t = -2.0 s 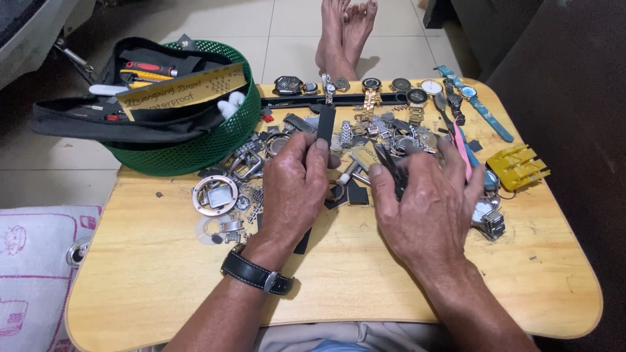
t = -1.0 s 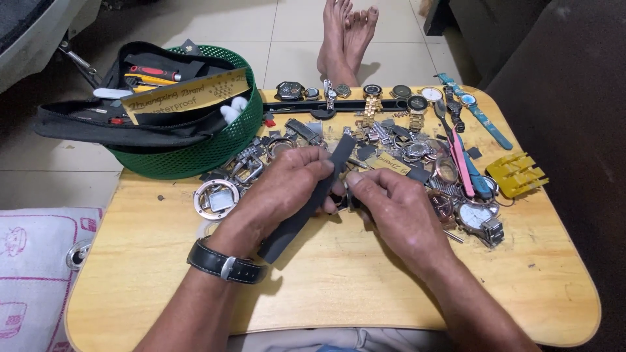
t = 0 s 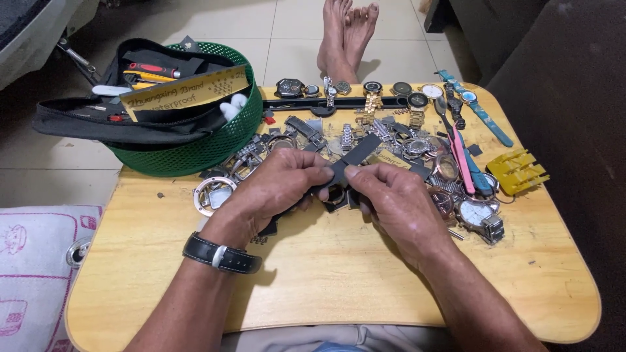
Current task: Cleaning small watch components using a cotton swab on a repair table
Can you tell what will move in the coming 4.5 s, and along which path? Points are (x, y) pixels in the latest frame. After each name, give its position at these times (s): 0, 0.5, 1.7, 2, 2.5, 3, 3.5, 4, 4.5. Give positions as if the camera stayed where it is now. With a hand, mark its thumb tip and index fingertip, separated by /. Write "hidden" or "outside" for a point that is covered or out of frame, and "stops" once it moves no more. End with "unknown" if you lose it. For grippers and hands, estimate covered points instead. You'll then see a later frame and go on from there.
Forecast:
long black sandpaper strip: (331, 180) (332, 180) (326, 180) (330, 190) (325, 156) (336, 169) (332, 175) (334, 176) (343, 197)
black thread snips: (356, 186) (357, 192) (357, 183) (375, 162) (360, 174) (361, 185) (358, 187) (387, 171) (365, 191)
left hand: (326, 174)/(329, 186) (325, 176)/(329, 186) (323, 175)/(331, 182) (332, 176)/(338, 189) (316, 154)/(324, 166) (329, 159)/(339, 177) (330, 166)/(336, 188) (327, 156)/(332, 172) (334, 197)/(329, 187)
right hand: (352, 173)/(349, 183) (347, 175)/(346, 185) (352, 166)/(357, 185) (359, 169)/(359, 180) (355, 161)/(351, 187) (351, 161)/(347, 188) (346, 169)/(346, 190) (386, 147)/(372, 167) (357, 214)/(371, 193)

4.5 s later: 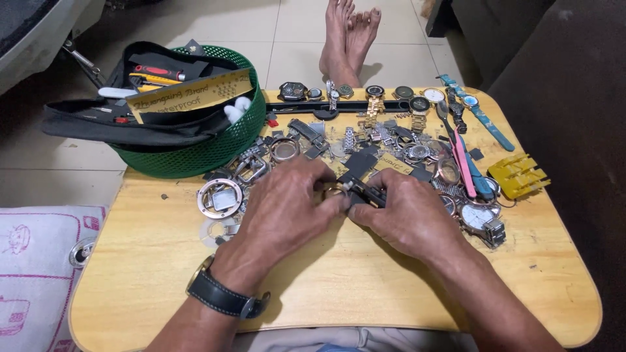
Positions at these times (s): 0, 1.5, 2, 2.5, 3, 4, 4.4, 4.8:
long black sandpaper strip: (344, 198) (348, 192) (348, 193) (347, 185) (350, 191) (344, 186) stops
black thread snips: (366, 193) (388, 168) (395, 165) (378, 180) (378, 186) (390, 194) stops
pink tweezers: (464, 166) (464, 166) (464, 166) (464, 166) (464, 166) (456, 141) hidden hidden
blue toothbrush: (469, 161) (469, 161) (469, 161) (469, 161) (469, 161) (469, 161) (446, 139) (429, 144)
left hand: (335, 198)/(330, 188) (336, 194)/(337, 184) (331, 195)/(329, 188) (329, 190)/(323, 185) (343, 184)/(341, 176) (339, 168)/(336, 172) stops
right hand: (358, 215)/(372, 195) (394, 183)/(393, 176) (371, 198)/(370, 187) (382, 184)/(379, 175) (392, 178)/(389, 172) (455, 150)/(469, 138) (451, 151)/(462, 126) (438, 158)/(440, 144)

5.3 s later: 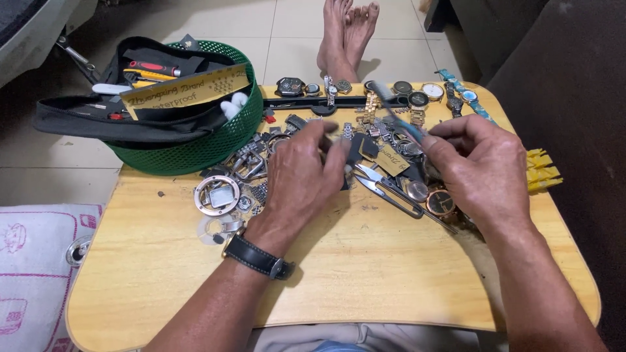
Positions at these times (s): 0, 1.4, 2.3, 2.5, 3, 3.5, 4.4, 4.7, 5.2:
pink tweezers: hidden (228, 100) (346, 166) (364, 181) (409, 157) (463, 159) (410, 167) (403, 162) (396, 167)
blue toothbrush: (415, 133) hidden (386, 162) stops
white cotton ball: (230, 109) (226, 109) (314, 139) (331, 148) (394, 134) (450, 138) (388, 146) (383, 143) (377, 147)
rose gold watch case with dark dial: (440, 202) (440, 202) (440, 202) (440, 202) hidden hidden (358, 154) (350, 151) (358, 152)
left hand: (342, 144)/(334, 126) (241, 128)/(238, 122) (302, 136)/(309, 128) (314, 148)/(323, 131) (353, 150)/(361, 126) (436, 194)/(433, 194) (352, 123)/(356, 135) (362, 167)/(338, 124) (374, 170)/(362, 124)
right hand: (429, 146)/(435, 139) (245, 112)/(247, 112) (333, 172)/(336, 157) (345, 181)/(345, 169) (408, 161)/(407, 157) (451, 174)/(455, 168) (400, 179)/(402, 173) (396, 169)/(397, 168) (393, 171)/(393, 170)

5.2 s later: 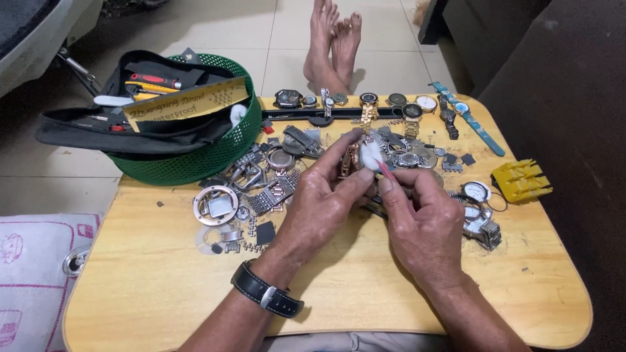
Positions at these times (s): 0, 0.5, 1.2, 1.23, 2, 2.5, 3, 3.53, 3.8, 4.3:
pink tweezers: (389, 177) (387, 192) (376, 198) (376, 198) (376, 187) (385, 187) (383, 187) (377, 186) (377, 188) (385, 181)
white cotton ball: (371, 155) (358, 161) (342, 170) (343, 170) (354, 170) (360, 164) (361, 172) (357, 170) (357, 169) (366, 164)
rose gold watch case with dark dial: (352, 160) (352, 169) (348, 182) (349, 182) (353, 181) (354, 172) (355, 177) (354, 178) (355, 176) (357, 169)
left hand: (368, 177)/(357, 133) (351, 169)/(347, 157) (334, 164)/(351, 149) (335, 165)/(353, 150) (358, 190)/(352, 153) (362, 185)/(358, 153) (363, 191)/(352, 151) (367, 197)/(370, 172) (355, 184)/(352, 153) (351, 178)/(363, 155)
right hand: (386, 179)/(386, 177) (374, 184)/(374, 181) (367, 207)/(374, 189) (367, 206)/(373, 189) (372, 191)/(371, 185) (379, 188)/(380, 184) (385, 199)/(385, 192) (379, 196)/(380, 188) (379, 200)/(379, 194) (385, 192)/(385, 189)

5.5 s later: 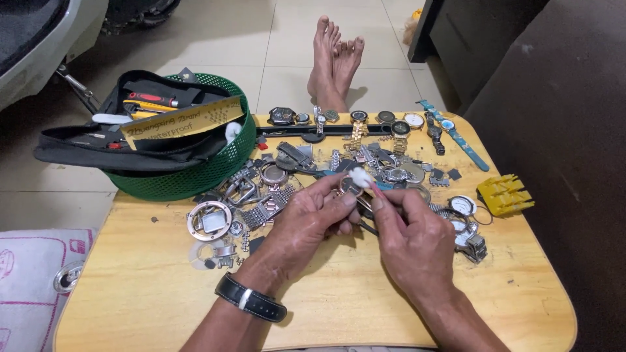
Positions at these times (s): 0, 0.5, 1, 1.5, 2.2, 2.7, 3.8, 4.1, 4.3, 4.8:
pink tweezers: (379, 195) (376, 198) (378, 198) (377, 195) (378, 196) (367, 203) (380, 203) (372, 202) (378, 203) (372, 205)
white cotton ball: (361, 177) (357, 182) (361, 183) (360, 179) (362, 180) (352, 187) (363, 184) (356, 183) (360, 185) (357, 190)
left hand: (348, 200)/(353, 173) (345, 202)/(354, 177) (340, 198)/(361, 186) (331, 192)/(350, 175) (332, 194)/(348, 177) (334, 196)/(354, 182) (334, 199)/(346, 178) (335, 200)/(350, 181) (333, 196)/(349, 181) (330, 197)/(350, 183)
right hand: (379, 205)/(379, 200) (377, 209)/(377, 204) (379, 209)/(379, 205) (379, 207)/(380, 203) (379, 207)/(381, 204) (370, 216)/(368, 213) (380, 214)/(381, 208) (374, 212)/(372, 209) (376, 212)/(376, 207) (375, 218)/(374, 217)

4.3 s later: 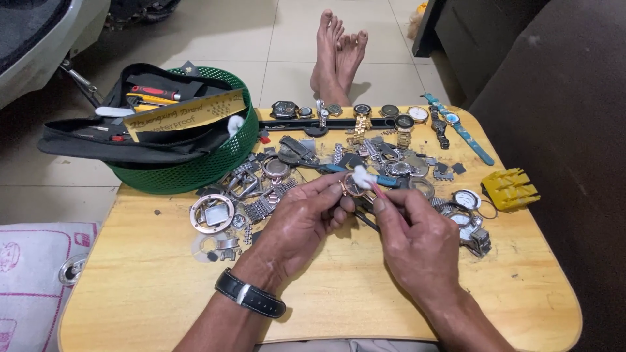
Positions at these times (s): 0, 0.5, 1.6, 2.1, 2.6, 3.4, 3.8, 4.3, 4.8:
pink tweezers: (381, 196) (376, 198) (376, 201) (376, 203) (376, 197) (392, 207) (384, 212) (386, 210) (382, 201)
white cotton ball: (364, 177) (360, 182) (359, 184) (357, 183) (362, 176) (347, 182) (355, 186) (353, 184) (359, 181)
right hand: (380, 205)/(379, 200) (379, 210)/(377, 210) (377, 212)/(376, 212) (372, 215)/(374, 208) (376, 205)/(377, 204) (381, 212)/(386, 202) (370, 215)/(374, 205) (373, 212)/(378, 203) (381, 209)/(381, 205)

